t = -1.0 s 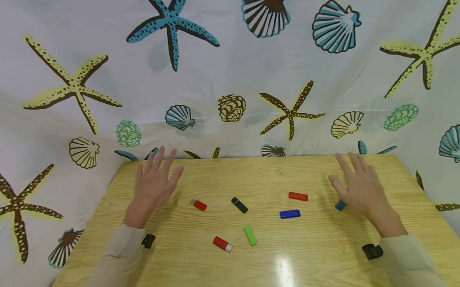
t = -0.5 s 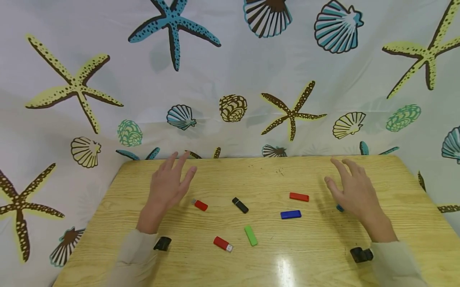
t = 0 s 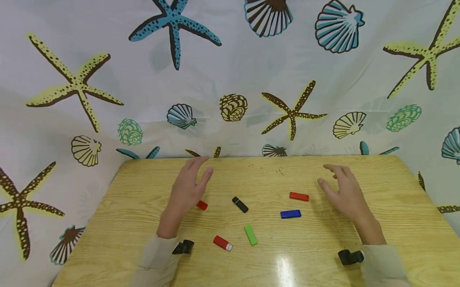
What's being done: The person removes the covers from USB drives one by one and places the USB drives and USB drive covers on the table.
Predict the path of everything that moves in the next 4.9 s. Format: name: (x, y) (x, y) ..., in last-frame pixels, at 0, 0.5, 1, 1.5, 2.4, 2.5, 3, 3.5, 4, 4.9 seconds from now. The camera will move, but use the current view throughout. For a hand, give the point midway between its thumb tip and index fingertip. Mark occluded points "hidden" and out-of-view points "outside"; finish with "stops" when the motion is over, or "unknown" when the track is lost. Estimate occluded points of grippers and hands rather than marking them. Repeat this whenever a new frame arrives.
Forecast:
red USB drive: (301, 197) (301, 197) (301, 197) (301, 197) (296, 192) (295, 191) (286, 193) (282, 193) (280, 193) (278, 192)
red USB cap: (292, 195) (292, 195) (292, 195) (292, 195) (287, 189) (286, 188) (275, 191) (271, 191) (270, 191) (267, 191)
left hand: (201, 161) (216, 165) (226, 166) (229, 166) (243, 173) (245, 175) (249, 180) (254, 183) (257, 186) (254, 188)
right hand: (300, 169) (292, 177) (286, 186) (282, 194) (280, 188) (278, 188) (270, 189) (266, 190) (265, 189) (263, 188)

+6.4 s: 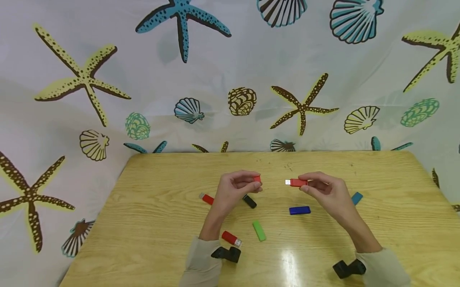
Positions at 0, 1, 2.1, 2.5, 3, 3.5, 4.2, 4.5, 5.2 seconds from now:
red USB drive: (297, 183) (292, 170) (285, 165) (281, 165) (277, 167) stops
red USB cap: (257, 179) (249, 167) (257, 164) (258, 165) stops
left hand: (244, 176) (237, 165) (244, 161) (245, 163) (247, 164) (247, 164) (247, 163) stops
right hand: (282, 179) (277, 167) (271, 161) (268, 161) (264, 162) (263, 163) (264, 163) (266, 161) (272, 163)

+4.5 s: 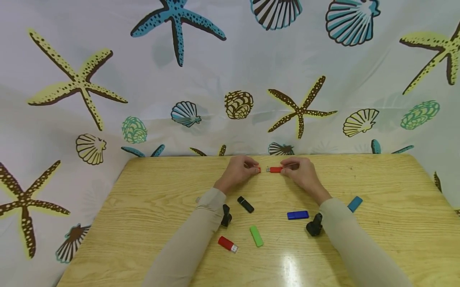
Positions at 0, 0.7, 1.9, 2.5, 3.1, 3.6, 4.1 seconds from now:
left hand: (244, 165) (242, 165) (245, 176) (250, 185) (261, 198) (269, 205) (273, 206)
right hand: (265, 165) (270, 166) (283, 184) (284, 195) (280, 205) (280, 210) (277, 208)

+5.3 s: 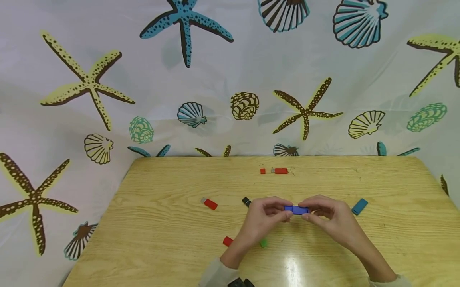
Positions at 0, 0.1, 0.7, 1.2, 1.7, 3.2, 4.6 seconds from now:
dark blue USB drive: (300, 210) (300, 210) (298, 210) (309, 203) (303, 201) (291, 181) (282, 180)
dark blue USB cap: (288, 209) (288, 209) (286, 208) (257, 189) (256, 191) (259, 178) (263, 179)
left hand: (275, 203) (274, 203) (273, 202) (247, 186) (243, 185) (246, 175) (250, 175)
right hand: (282, 204) (282, 204) (281, 203) (292, 197) (287, 195) (275, 177) (269, 176)

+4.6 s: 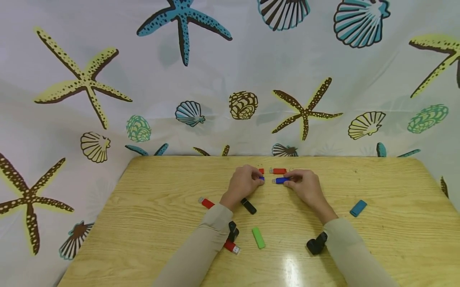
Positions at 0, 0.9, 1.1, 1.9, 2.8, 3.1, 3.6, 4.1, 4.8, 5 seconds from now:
teal USB drive: (358, 208) (358, 208) (358, 208) (358, 208) (358, 208) (358, 208) (358, 210) (357, 215) (345, 219) (341, 217)
left hand: (249, 175) (248, 172) (249, 174) (251, 181) (270, 196) (280, 202) (293, 206) (302, 206) stops
right hand: (267, 176) (277, 175) (284, 178) (306, 188) (332, 190) (335, 194) (332, 199) (331, 205) (322, 210) (319, 210)

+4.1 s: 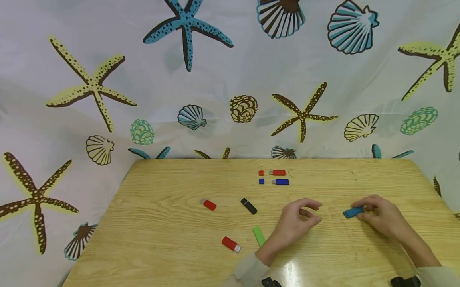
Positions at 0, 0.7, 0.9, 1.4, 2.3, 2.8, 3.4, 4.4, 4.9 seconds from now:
teal USB drive: (354, 212) (342, 215) (339, 214) (323, 212) (301, 197) (290, 193) (285, 197) (275, 197) (276, 198)
left hand: (301, 205) (302, 204) (302, 203) (296, 202) (275, 194) (268, 193) (265, 192) (258, 186) (258, 187)
right hand: (330, 205) (321, 209) (318, 209) (304, 207) (285, 190) (278, 184) (271, 187) (264, 192) (265, 191)

